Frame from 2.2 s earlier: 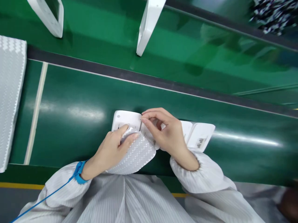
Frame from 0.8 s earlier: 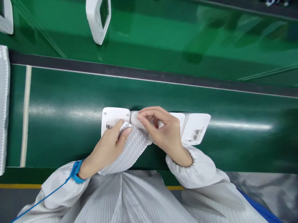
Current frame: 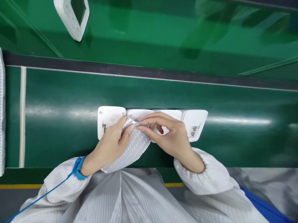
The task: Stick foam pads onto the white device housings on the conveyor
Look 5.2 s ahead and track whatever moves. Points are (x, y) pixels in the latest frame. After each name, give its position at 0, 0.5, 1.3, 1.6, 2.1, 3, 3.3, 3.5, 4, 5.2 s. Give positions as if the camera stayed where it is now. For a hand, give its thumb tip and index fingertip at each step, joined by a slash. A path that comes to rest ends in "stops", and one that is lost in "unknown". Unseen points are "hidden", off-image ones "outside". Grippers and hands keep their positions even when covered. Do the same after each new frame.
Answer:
sheet of foam pads: (132, 147) (145, 149) (143, 146) (145, 146) (145, 144) (159, 143) stops
left hand: (132, 127)/(127, 134) (143, 131)/(136, 137) (154, 136)/(154, 125) (156, 133)/(154, 128) (154, 131)/(153, 124) (167, 128)/(165, 123) (165, 126)/(163, 122) stops
right hand: (139, 125)/(140, 124) (160, 117)/(161, 119) (158, 127)/(158, 128) (162, 125)/(164, 127) (166, 115)/(161, 116) (189, 119)/(188, 120) (187, 115)/(184, 116) (188, 114)/(184, 117) (176, 126)/(177, 128) (178, 128)/(178, 128)

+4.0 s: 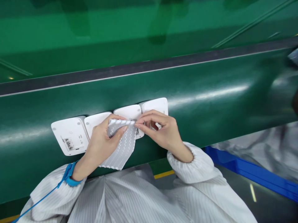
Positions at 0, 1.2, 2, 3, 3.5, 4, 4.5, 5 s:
sheet of foam pads: (120, 145) (121, 145) (120, 146) (100, 172) (55, 204) (57, 199) (57, 198) (66, 191)
left hand: (125, 126)/(125, 121) (125, 126)/(124, 121) (126, 127)/(121, 123) (100, 163)/(103, 147) (57, 187)/(60, 170) (55, 176)/(58, 167) (60, 173)/(67, 168) (68, 169)/(73, 160)
right hand: (135, 124)/(137, 125) (140, 125)/(139, 124) (171, 102)/(170, 105) unknown

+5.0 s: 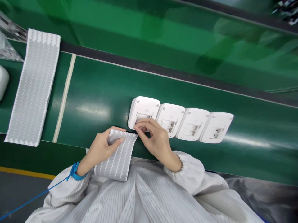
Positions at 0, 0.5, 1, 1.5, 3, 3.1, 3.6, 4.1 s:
sheet of foam pads: (116, 156) (118, 157) (122, 156) (123, 156) (137, 150) (139, 152) (141, 157) (141, 157)
left hand: (124, 138)/(124, 133) (129, 138)/(130, 135) (133, 139)/(133, 131) (133, 139)/(135, 127) (148, 135)/(150, 132) (150, 140)/(152, 137) (152, 145)/(154, 140) (153, 144)/(154, 138)
right hand: (138, 127)/(135, 128) (138, 138)/(136, 137) (152, 130)/(150, 130) (151, 128)/(153, 131) (158, 135)/(156, 137) (161, 138)/(157, 138) (164, 134)/(160, 134) (166, 134)/(159, 136)

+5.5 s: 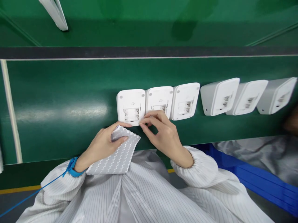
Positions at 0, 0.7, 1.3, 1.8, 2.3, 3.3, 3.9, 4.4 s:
sheet of foam pads: (116, 153) (114, 147) (125, 138) (135, 150) (136, 153) (138, 154) (140, 152) (132, 141)
white device housing: (131, 107) (122, 101) outside outside stops
white device housing: (159, 102) (159, 102) (159, 102) (159, 102) (159, 102) (159, 102) (159, 102) (152, 97)
left hand: (125, 137)/(130, 127) (119, 129)/(116, 107) (131, 116)/(134, 115) (147, 132)/(149, 129) (148, 134)/(146, 135) (152, 134)/(159, 125) (150, 133)/(151, 114) (143, 122)/(139, 101)
right hand: (144, 123)/(141, 124) (127, 105)/(125, 82) (143, 15)/outside (157, 126)/(154, 126) (157, 121)/(153, 120) (171, 120)/(170, 120) (173, 115)/(180, 115) (151, 104)/(155, 78)

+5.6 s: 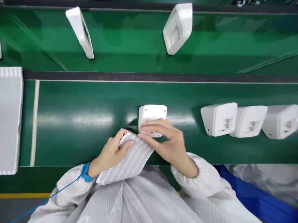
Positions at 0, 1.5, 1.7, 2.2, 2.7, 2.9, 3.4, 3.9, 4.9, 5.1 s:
sheet of foam pads: (128, 159) (132, 167) (132, 166) (132, 165) (134, 158) (137, 149) (136, 139) (145, 141) (99, 163) (98, 161)
white device housing: (153, 118) (153, 118) (153, 118) (153, 118) (153, 117) (155, 99) (229, 0) (81, 33) stops
white device housing: (219, 120) (219, 120) (219, 120) (219, 120) (219, 120) (219, 120) (207, 114) (200, 111) (112, 124) (112, 124)
white device housing: (250, 121) (250, 121) (250, 121) (250, 121) (250, 121) (250, 121) (245, 117) (242, 113) (126, 121) (126, 121)
white device housing: (281, 122) (281, 122) (281, 122) (281, 122) (281, 122) (281, 122) (281, 122) (267, 111) (162, 121) (162, 121)
left hand: (132, 141)/(132, 138) (139, 145)/(141, 141) (139, 144)/(142, 138) (139, 143)/(142, 138) (143, 137)/(138, 117) (146, 131)/(142, 118) (141, 132)/(133, 126) (158, 136)/(146, 119) (104, 146)/(104, 138) (101, 146)/(101, 144)
right hand: (141, 129)/(142, 127) (152, 142)/(152, 143) (161, 137)/(159, 137) (160, 137)/(158, 137) (154, 124)/(161, 105) (159, 100)/(157, 81) (199, 44)/(232, 10) (260, 106)/(281, 102) (111, 148)/(106, 142) (108, 149)/(103, 141)

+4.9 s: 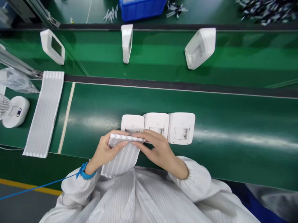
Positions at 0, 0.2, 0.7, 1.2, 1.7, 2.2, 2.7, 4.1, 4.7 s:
sheet of foam pads: (121, 156) (120, 154) (118, 151) (116, 149) (116, 149) (127, 149) (130, 148) (137, 147) (143, 146)
left hand: (127, 141)/(127, 135) (123, 141)/(123, 139) (119, 138)/(118, 138) (119, 135)/(120, 131) (119, 135)/(120, 132) (131, 134)/(132, 130) (134, 131)/(135, 128) (142, 130)/(143, 125) (151, 130)/(154, 127)
right hand: (135, 143)/(131, 136) (131, 143)/(127, 136) (135, 133)/(133, 134) (127, 118)/(126, 119) (128, 119)/(129, 120) (143, 128)/(144, 129) (145, 119)/(143, 121) (153, 117)/(150, 118) (158, 129)/(157, 129)

